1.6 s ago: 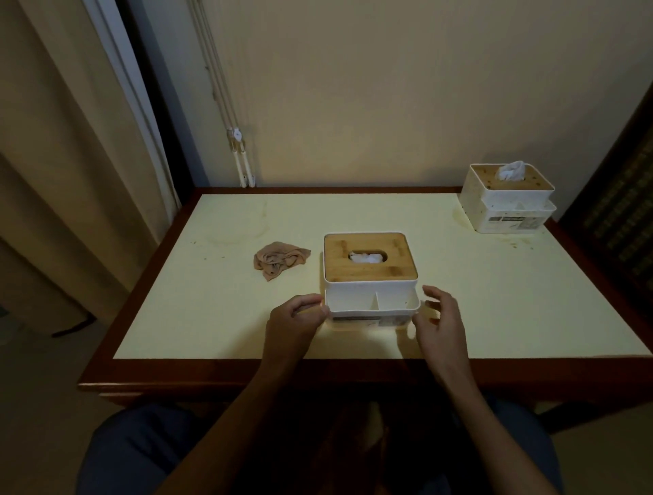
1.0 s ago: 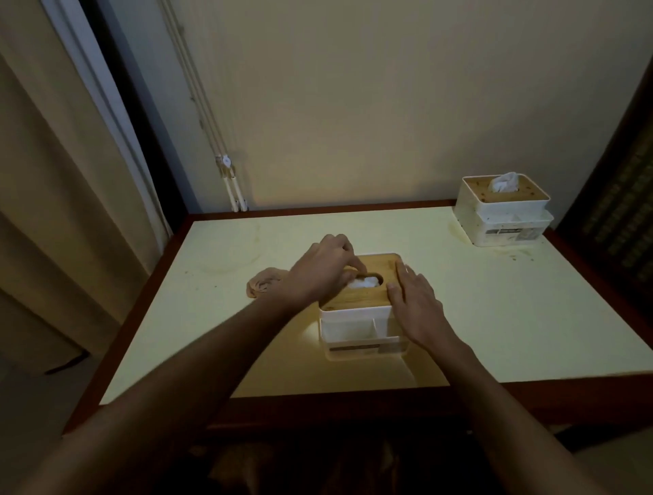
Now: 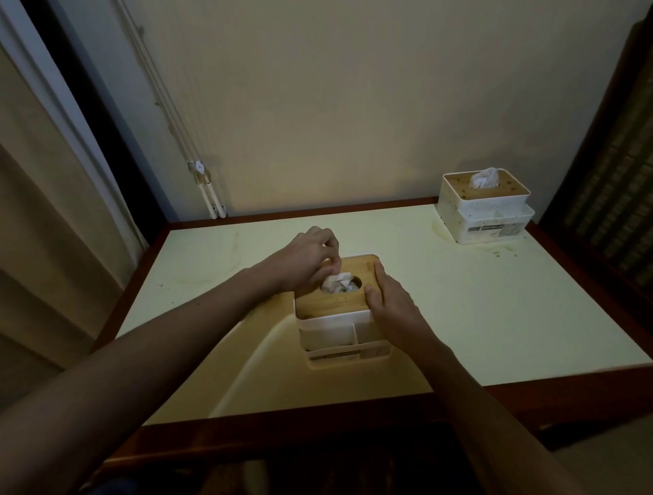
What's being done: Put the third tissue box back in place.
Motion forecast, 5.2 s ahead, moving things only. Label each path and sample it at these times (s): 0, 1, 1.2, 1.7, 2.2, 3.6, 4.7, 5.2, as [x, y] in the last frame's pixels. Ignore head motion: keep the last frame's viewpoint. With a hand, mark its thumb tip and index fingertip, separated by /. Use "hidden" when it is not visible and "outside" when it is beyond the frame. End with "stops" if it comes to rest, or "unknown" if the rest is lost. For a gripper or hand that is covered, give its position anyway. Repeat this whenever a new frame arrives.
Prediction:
white tissue box with wooden lid: [343, 309] [343, 295] [345, 289] [342, 283] stops
brown rag: [247, 297] [247, 297] [262, 287] [237, 301] [132, 316] [173, 271] [207, 233] [200, 228]
left hand: [338, 267]/[338, 266] [258, 304]/[254, 293] [268, 289]/[255, 275] [237, 302]/[235, 310] [125, 309]/[126, 314] [189, 283]/[194, 264] [224, 240]/[222, 229] [221, 241]/[214, 235]
right hand: [363, 284]/[374, 258] [366, 273]/[377, 248] [368, 264]/[377, 242] [350, 259]/[353, 235] [224, 319]/[229, 290] [273, 299]/[275, 282] [271, 302]/[275, 285] [268, 300]/[275, 284]

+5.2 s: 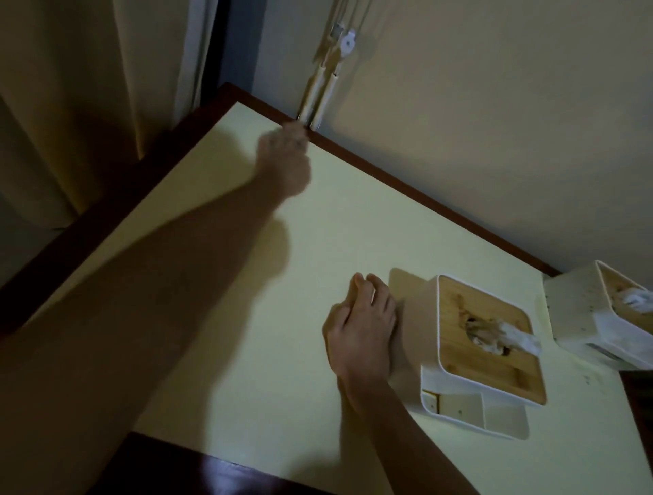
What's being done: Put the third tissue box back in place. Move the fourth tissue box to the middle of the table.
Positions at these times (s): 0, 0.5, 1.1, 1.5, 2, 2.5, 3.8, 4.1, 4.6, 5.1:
white tissue box with wooden lid: [477, 354] [477, 354] [477, 354] [477, 354] [477, 367] [413, 248] [277, 136] stops
white tissue box with wooden lid: [602, 314] [602, 314] [602, 314] [602, 314] [602, 314] [602, 314] [602, 314] [602, 314] [582, 313] [587, 313]
brown rag: [291, 134] [202, 156] [241, 253] [226, 282] stops
left hand: [299, 163]/[292, 148] [236, 189]/[219, 155] [256, 281]/[256, 267] [452, 388]/[434, 316] [478, 386]/[465, 329] [392, 216]/[401, 171] [321, 153]/[332, 118] [542, 271]/[537, 247] [632, 320]/[610, 290] [625, 326]/[615, 289]
right hand: [348, 305]/[357, 279] [347, 307]/[357, 284] [362, 306]/[355, 279] [555, 367]/[575, 334] [550, 390]/[525, 369] [485, 275]/[467, 263] [419, 209]/[421, 195] [582, 319]/[572, 301] outside outside

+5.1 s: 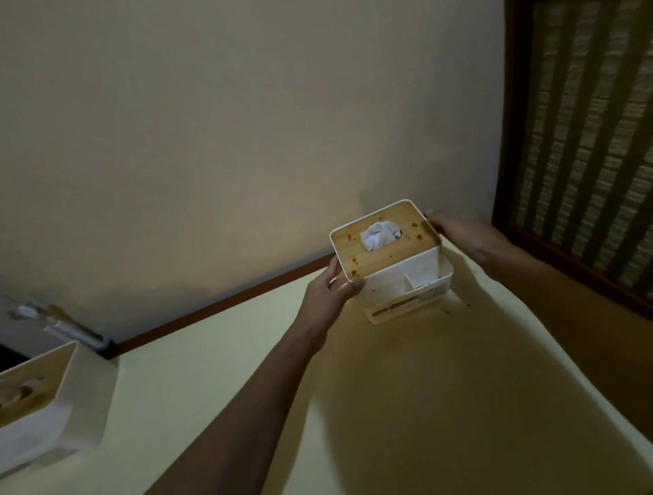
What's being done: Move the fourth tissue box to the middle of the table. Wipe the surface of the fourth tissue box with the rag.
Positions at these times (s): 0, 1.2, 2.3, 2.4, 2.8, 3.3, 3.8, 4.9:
white tissue box with wooden lid: [393, 259] [227, 472] outside outside outside outside outside outside
brown rag: outside outside outside outside outside outside outside [115, 459]
left hand: [363, 277]/[348, 249] outside outside outside outside outside/[117, 471] outside/[127, 484] [119, 457]/[128, 422]
right hand: [425, 209]/[418, 231] [215, 486]/[239, 440] outside outside [159, 482]/[172, 434] outside/[214, 398] outside/[208, 388] outside/[194, 400]

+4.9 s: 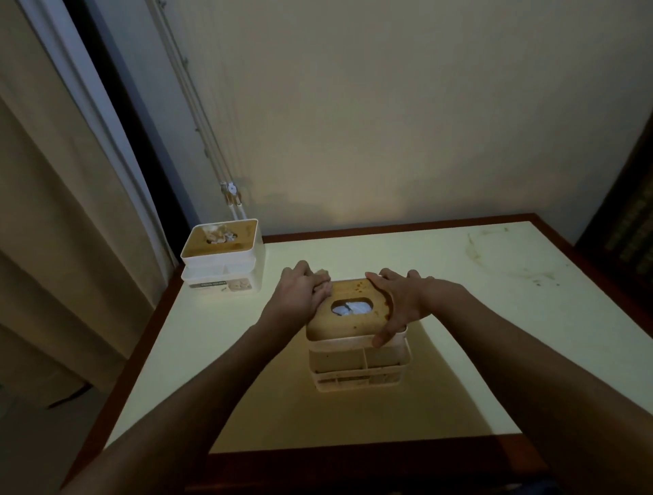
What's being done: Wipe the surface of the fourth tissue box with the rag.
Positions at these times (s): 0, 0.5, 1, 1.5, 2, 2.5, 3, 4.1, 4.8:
white tissue box with wooden lid: [356, 333] [357, 331] [346, 336] [346, 336] [347, 336] [348, 334] [374, 342] stops
brown rag: [321, 284] [319, 316] [331, 288] [334, 329] [327, 289] [325, 346] [340, 302] [348, 317] [340, 343]
left hand: [332, 281]/[326, 268] [324, 308]/[316, 291] [340, 286]/[334, 277] [336, 331]/[345, 318] [332, 285]/[336, 272] [339, 361]/[338, 341] [337, 299]/[347, 281] [360, 316]/[361, 302] [351, 349]/[349, 332]
right hand: [376, 344]/[365, 271] [368, 346]/[379, 274] [380, 371]/[389, 309] [372, 370]/[370, 285] [376, 365]/[368, 289] [373, 368]/[371, 291] [399, 411]/[403, 350] [415, 369]/[390, 285] [404, 373]/[392, 287]

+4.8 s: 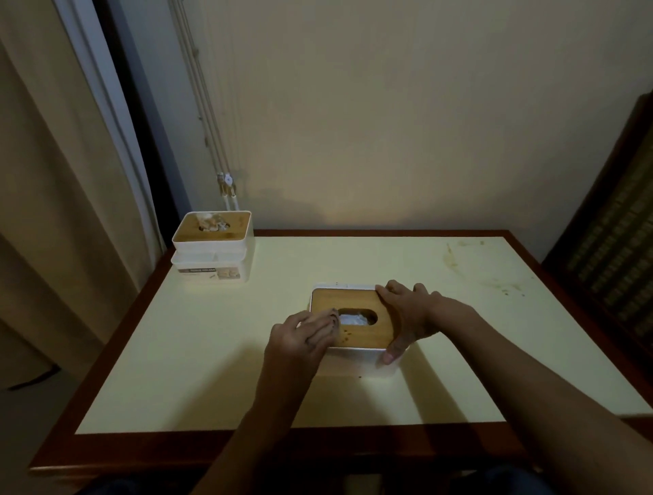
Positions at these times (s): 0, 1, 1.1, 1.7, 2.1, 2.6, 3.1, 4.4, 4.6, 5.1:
white tissue box with wooden lid: [354, 329] [358, 340] [359, 340] [360, 340] [356, 337] [386, 314] [388, 318] stops
brown rag: [325, 327] [329, 310] [331, 332] [323, 312] [339, 371] [345, 300] [334, 306] [342, 329] [340, 328] [373, 354]
left hand: [334, 334]/[334, 319] [334, 315]/[341, 301] [343, 334]/[348, 322] [333, 311]/[335, 304] [346, 383]/[353, 357] [345, 306]/[357, 292] [336, 315]/[337, 300] [335, 313]/[335, 300] [340, 317]/[332, 296] [372, 339]/[365, 335]
right hand: [380, 360]/[375, 283] [377, 366]/[368, 298] [378, 367]/[368, 299] [377, 370]/[367, 302] [376, 366]/[369, 300] [398, 325]/[405, 294] [376, 296]/[369, 273] [374, 302]/[368, 278] stops

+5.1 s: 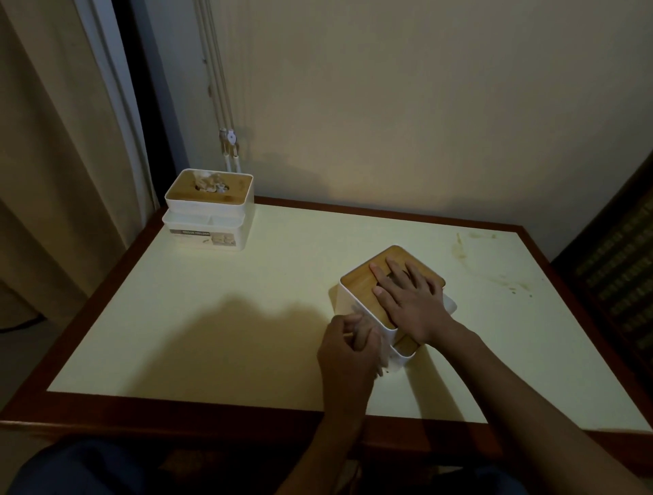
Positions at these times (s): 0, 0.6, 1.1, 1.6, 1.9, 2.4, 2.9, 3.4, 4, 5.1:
white tissue box with wooden lid: [394, 305] [392, 303] [393, 305] [392, 304] [392, 305] [391, 305] [390, 304] [392, 306] [418, 316] [418, 311]
brown rag: [370, 342] [393, 375] [330, 312] [382, 367] [346, 330] [379, 367] [365, 341] [336, 314] [372, 376] [370, 299]
left hand: [372, 327]/[365, 322] [394, 363]/[391, 366] [333, 312]/[330, 313] [388, 368]/[386, 369] [344, 332]/[340, 331] [381, 377]/[377, 369] [368, 348]/[370, 301] [339, 320]/[349, 281] [378, 375]/[381, 362] [371, 273]/[379, 287]
right hand: [379, 288]/[373, 260] [379, 287]/[373, 261] [378, 287]/[372, 261] [378, 287]/[372, 261] [378, 288]/[372, 261] [378, 287]/[373, 261] [381, 284]/[371, 262] [384, 285]/[373, 263] [406, 284]/[407, 262] [403, 289]/[394, 264]

